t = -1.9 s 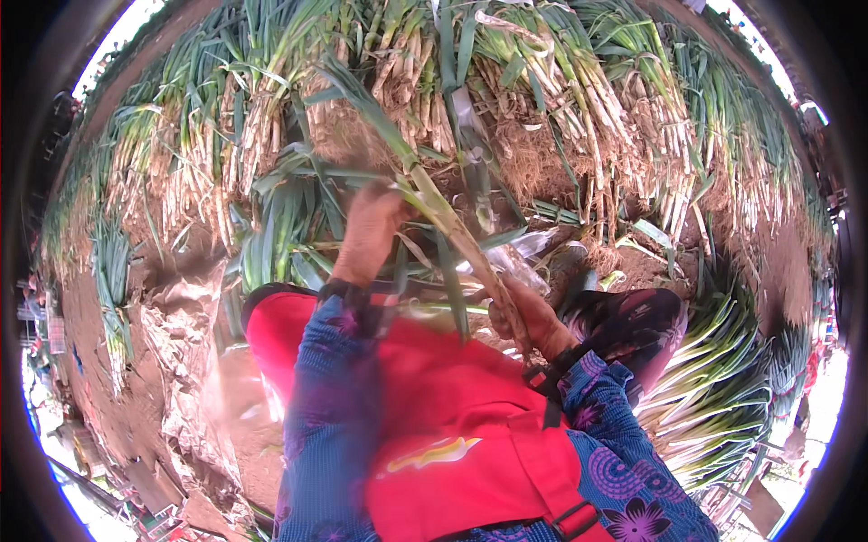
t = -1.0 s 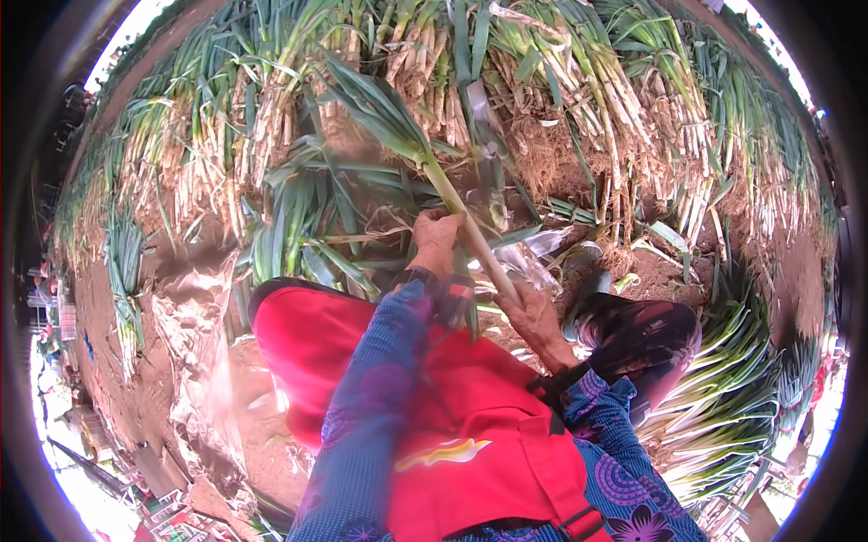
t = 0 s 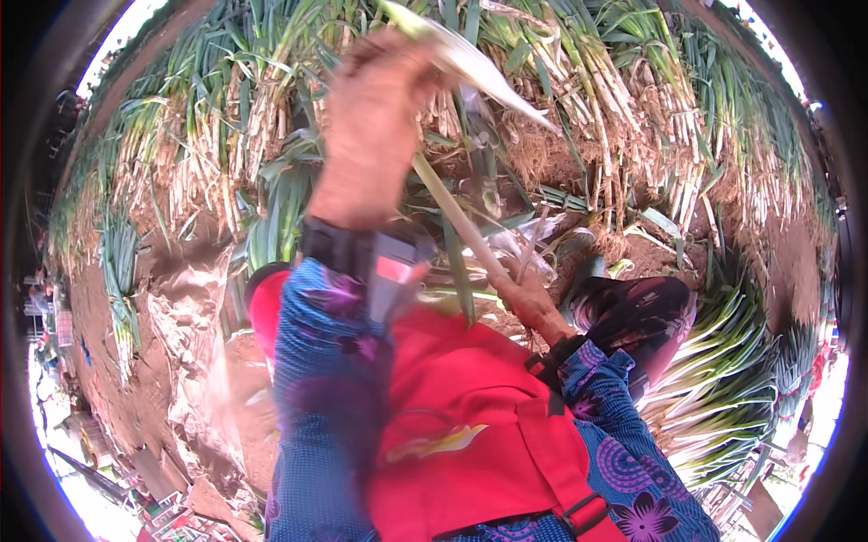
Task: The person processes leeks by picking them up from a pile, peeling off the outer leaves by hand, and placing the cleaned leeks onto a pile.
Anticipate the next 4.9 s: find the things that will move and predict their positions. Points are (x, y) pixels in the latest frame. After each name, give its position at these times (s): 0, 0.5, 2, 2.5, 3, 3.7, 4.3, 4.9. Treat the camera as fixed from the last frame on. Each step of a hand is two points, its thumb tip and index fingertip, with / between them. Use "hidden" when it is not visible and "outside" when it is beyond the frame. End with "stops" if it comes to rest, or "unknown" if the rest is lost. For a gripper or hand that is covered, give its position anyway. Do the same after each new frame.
leek with long white stalk: (437, 190) (435, 170) (340, 120) (312, 122) (288, 141) (280, 182) (256, 181) (261, 179)
pale pointed leek leaf strip: (468, 61) (324, 165) stops
whitish outer leek sheath: hidden hidden hidden (412, 183) (507, 188) (662, 246) hidden hidden
left hand: (421, 45)/(415, 45) (396, 158)/(419, 167) (309, 112)/(327, 99) (284, 109)/(300, 94) (229, 133)/(237, 126) (208, 178)/(220, 165) (198, 174)/(219, 151) (206, 171)/(225, 144)
right hand: (493, 277)/(496, 267) (541, 280)/(508, 283) (408, 206)/(424, 195) (417, 203)/(418, 195) (551, 185)/(545, 183) (695, 250)/(690, 243) (441, 249)/(444, 234) (471, 236)/(478, 235)

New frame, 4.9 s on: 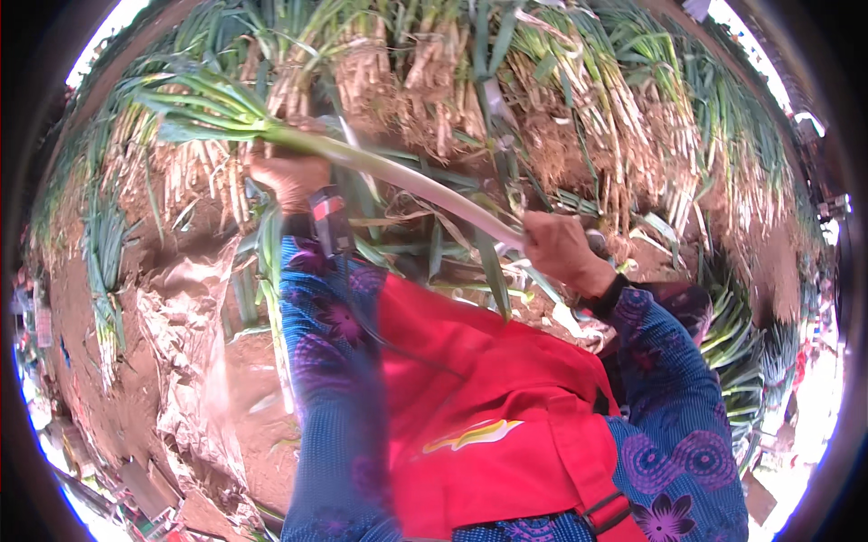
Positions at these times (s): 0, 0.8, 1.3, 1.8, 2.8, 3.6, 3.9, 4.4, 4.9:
leek with long white stalk: (332, 152) (290, 150) (128, 338) (242, 439) outside hidden hidden hidden hidden
left hand: (261, 135)/(287, 109) (234, 122)/(246, 124) (100, 317)/(105, 298) (227, 431)/(224, 415) outside (350, 334)/(337, 332) (349, 331)/(342, 331) (346, 354)/(343, 351) (321, 541)/(312, 541)
right hand: (535, 234)/(541, 234) (584, 212)/(578, 208) (553, 197)/(555, 202) (533, 203)/(532, 214) (564, 197)/(568, 201) (599, 242)/(600, 250) (606, 263)/(605, 267) (603, 257)/(599, 261) (564, 233)/(563, 239)

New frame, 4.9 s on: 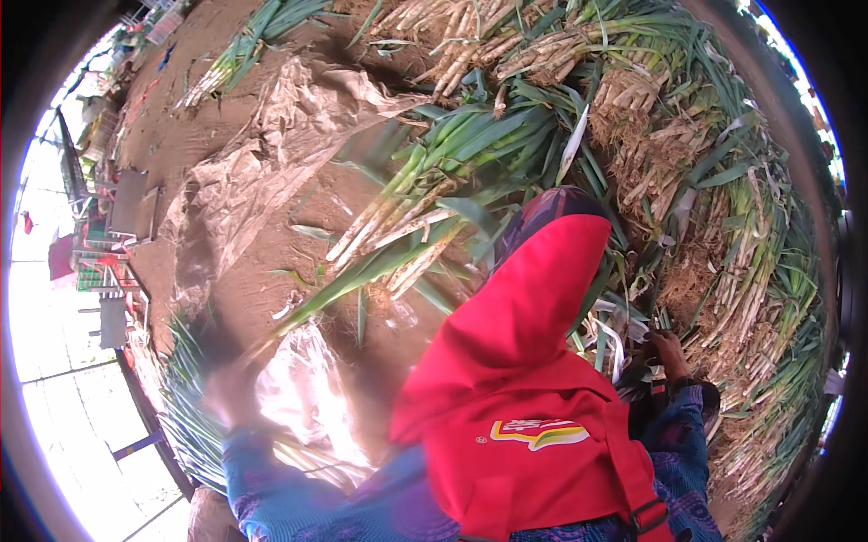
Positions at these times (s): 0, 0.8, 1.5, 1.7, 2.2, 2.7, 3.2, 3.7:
leek with dirty stalk and roots: (346, 282) (181, 267) (627, 160) (669, 242) (672, 262) (687, 274) (683, 273) (682, 268)
left hand: (238, 383)/(231, 375) (190, 358)/(192, 359) (677, 270)/(672, 282) (658, 362)/(641, 365) (646, 210)/(640, 230) (687, 241)/(686, 234) (699, 250)/(699, 234) (633, 233)/(619, 236)
right hand: (652, 331)/(645, 334) (635, 310)/(628, 312) (687, 292)/(658, 285) (659, 300)/(637, 294) (676, 352)/(650, 327) (693, 357)/(663, 321) (680, 330)/(658, 309) (673, 345)/(660, 326)

